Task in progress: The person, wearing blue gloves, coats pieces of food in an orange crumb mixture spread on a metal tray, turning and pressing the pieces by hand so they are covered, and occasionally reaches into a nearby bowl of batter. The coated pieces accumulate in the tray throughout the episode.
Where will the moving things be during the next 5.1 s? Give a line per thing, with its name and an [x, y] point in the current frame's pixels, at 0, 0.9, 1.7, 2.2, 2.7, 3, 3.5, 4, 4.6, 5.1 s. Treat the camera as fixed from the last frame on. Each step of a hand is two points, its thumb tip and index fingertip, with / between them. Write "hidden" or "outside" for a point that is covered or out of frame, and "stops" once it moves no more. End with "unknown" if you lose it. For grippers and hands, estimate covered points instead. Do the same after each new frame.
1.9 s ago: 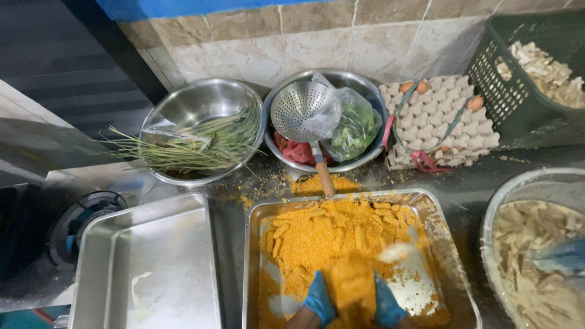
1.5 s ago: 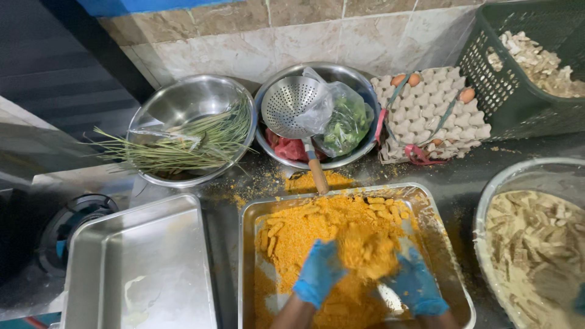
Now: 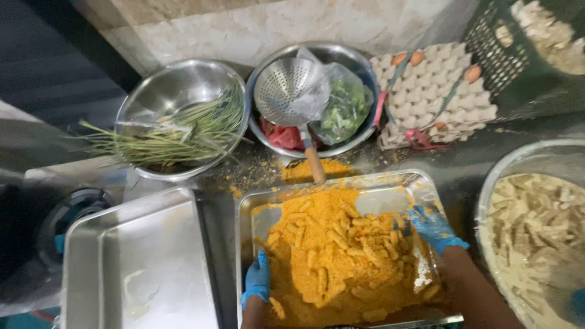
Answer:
heap of orange crumbs and food strips: [336, 256] [335, 249] [339, 248] [339, 241] [337, 245] [337, 245] [341, 253] [339, 247] [340, 249] [345, 241]
left hand: [266, 241]/[269, 257] [261, 255]/[267, 261] [303, 262]/[332, 271] [328, 241]/[356, 235] [256, 246]/[251, 238] [258, 221]/[254, 214] [296, 222]/[313, 222] [266, 250]/[262, 249] [287, 262]/[310, 270] [325, 234]/[352, 225]
right hand: [401, 212]/[409, 201] [403, 229]/[409, 224] [386, 255]/[368, 265] [392, 268]/[377, 250] [425, 244]/[432, 239] [407, 204]/[413, 194] [361, 211]/[357, 204] [408, 221]/[413, 217] [397, 244]/[386, 258] [397, 234]/[372, 228]

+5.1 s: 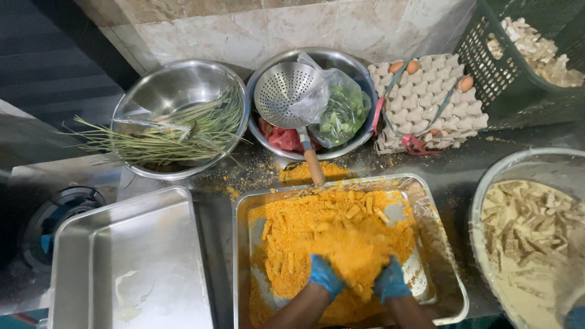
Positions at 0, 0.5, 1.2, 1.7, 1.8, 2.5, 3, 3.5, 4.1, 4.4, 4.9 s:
left hand: [320, 237]/[347, 229] [281, 273]/[283, 277] [330, 239]/[353, 241] [252, 262]/[268, 260] [250, 261]/[266, 258] [255, 245]/[269, 239] [282, 227]/[304, 222] [330, 210]/[356, 208] [276, 237]/[283, 242] [291, 241]/[295, 249] [338, 255]/[357, 260]
right hand: [392, 239]/[367, 233] [398, 254]/[390, 269] [381, 239]/[356, 239] [392, 271]/[381, 262] [394, 268]/[384, 262] [366, 208]/[363, 200] [345, 189]/[346, 191] [364, 212]/[352, 203] [404, 235]/[411, 227] [406, 225]/[403, 229] [385, 245]/[379, 250]

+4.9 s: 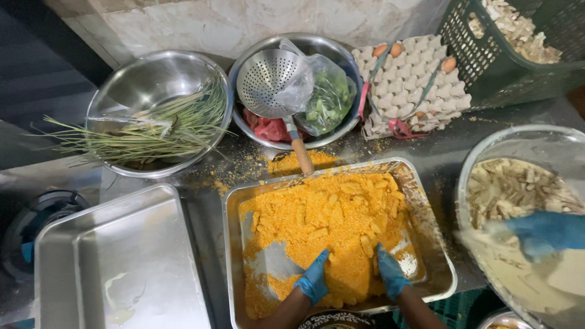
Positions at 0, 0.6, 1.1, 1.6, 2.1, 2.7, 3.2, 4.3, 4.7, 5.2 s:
heap of orange crumbs and food strips: [335, 236] [330, 234] [331, 238] [327, 238] [330, 243] [322, 242] [325, 242] [322, 229] stops
crumb-coated food strip: hidden hidden hidden hidden hidden hidden [317, 222] hidden hidden [289, 263]
left hand: [329, 243]/[348, 247] [314, 231]/[339, 231] [273, 220]/[273, 211] [251, 189]/[261, 184] [295, 203]/[303, 208] [268, 213]/[273, 209] [314, 226]/[314, 219] [302, 261]/[298, 257] [301, 262]/[297, 259] [286, 253]/[290, 252]
right hand: [375, 230]/[369, 235] [353, 233]/[335, 232] [390, 203]/[385, 191] [369, 167]/[370, 169] [340, 204]/[334, 199] [329, 200]/[329, 186] [319, 227]/[317, 225] [327, 279]/[323, 264] [322, 282]/[316, 268] [332, 272]/[327, 263]

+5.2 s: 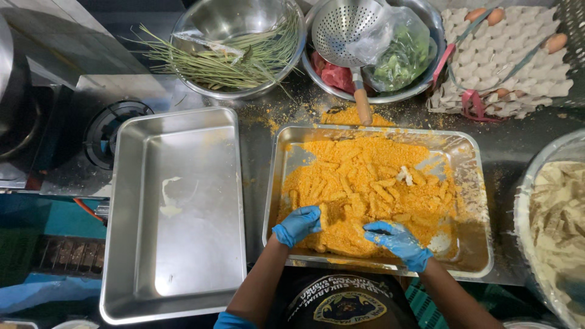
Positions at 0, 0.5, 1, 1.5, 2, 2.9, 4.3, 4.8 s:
left hand: [324, 206]/[327, 207] [340, 226]/[341, 217] [337, 227]/[338, 216] [337, 227]/[338, 218] [328, 222]/[328, 214] [322, 218]/[321, 210] [315, 215]/[315, 207] [318, 219]/[318, 212]
right hand: [364, 235]/[360, 227] [366, 233]/[363, 223] [359, 237]/[355, 224] [356, 249]/[354, 239] [362, 250]/[360, 244] [481, 268]/[480, 257] [429, 263]/[432, 255] [357, 257]/[362, 252]

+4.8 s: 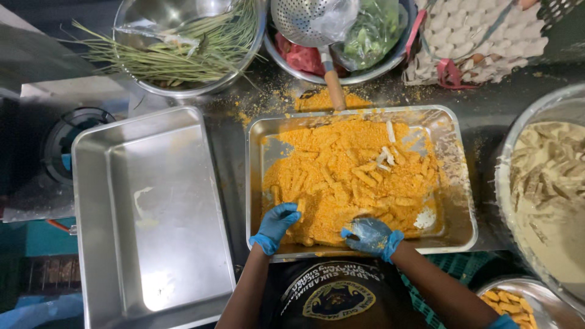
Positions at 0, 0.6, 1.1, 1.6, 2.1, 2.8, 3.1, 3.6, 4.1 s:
heap of orange crumbs and food strips: [347, 181] [347, 183] [345, 183] [347, 188] [347, 198] [345, 190] [345, 186] stops
thick crumb-coated food strip: hidden hidden hidden hidden hidden hidden [359, 217] [394, 216] [419, 238]
left hand: [303, 210]/[301, 202] [305, 211]/[307, 204] [316, 218]/[315, 211] [275, 161]/[264, 153] [289, 171]/[291, 172] [300, 165]/[299, 168] [302, 160]/[298, 163] stops
right hand: [346, 242]/[350, 236] [387, 221]/[382, 213] [398, 225]/[393, 220] [427, 174]/[437, 173] [428, 183]/[416, 192] [387, 217]/[390, 203] [360, 220]/[362, 205] [405, 216]/[403, 198] [433, 238]/[424, 205]

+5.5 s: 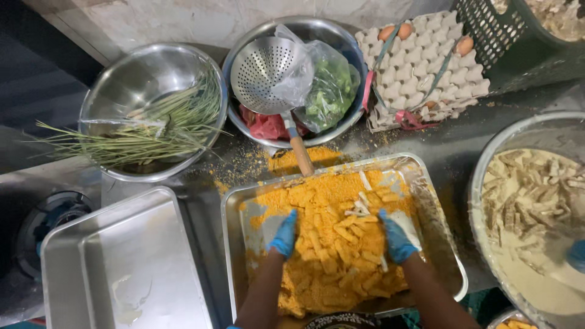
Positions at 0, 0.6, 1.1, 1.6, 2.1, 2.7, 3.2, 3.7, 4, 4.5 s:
heap of orange crumbs and food strips: [335, 245] [329, 244] [328, 234] [326, 225] [334, 228] [330, 229] [336, 233] [332, 225] [336, 233] [336, 241]
left hand: [296, 200]/[304, 204] [259, 239]/[270, 243] [271, 234]/[283, 237] [295, 248]/[313, 254] [301, 232]/[319, 229] [269, 205]/[280, 202] [291, 212]/[304, 209] [261, 183]/[273, 183] [306, 201]/[320, 211] [279, 227]/[292, 228]
right hand: [379, 198]/[367, 200] [394, 226]/[392, 235] [384, 220]/[375, 216] [361, 238]/[335, 246] [405, 228]/[384, 223] [377, 210]/[370, 211] [377, 222]/[370, 217] [372, 161]/[365, 160] [347, 192]/[334, 197] [375, 203]/[377, 206]

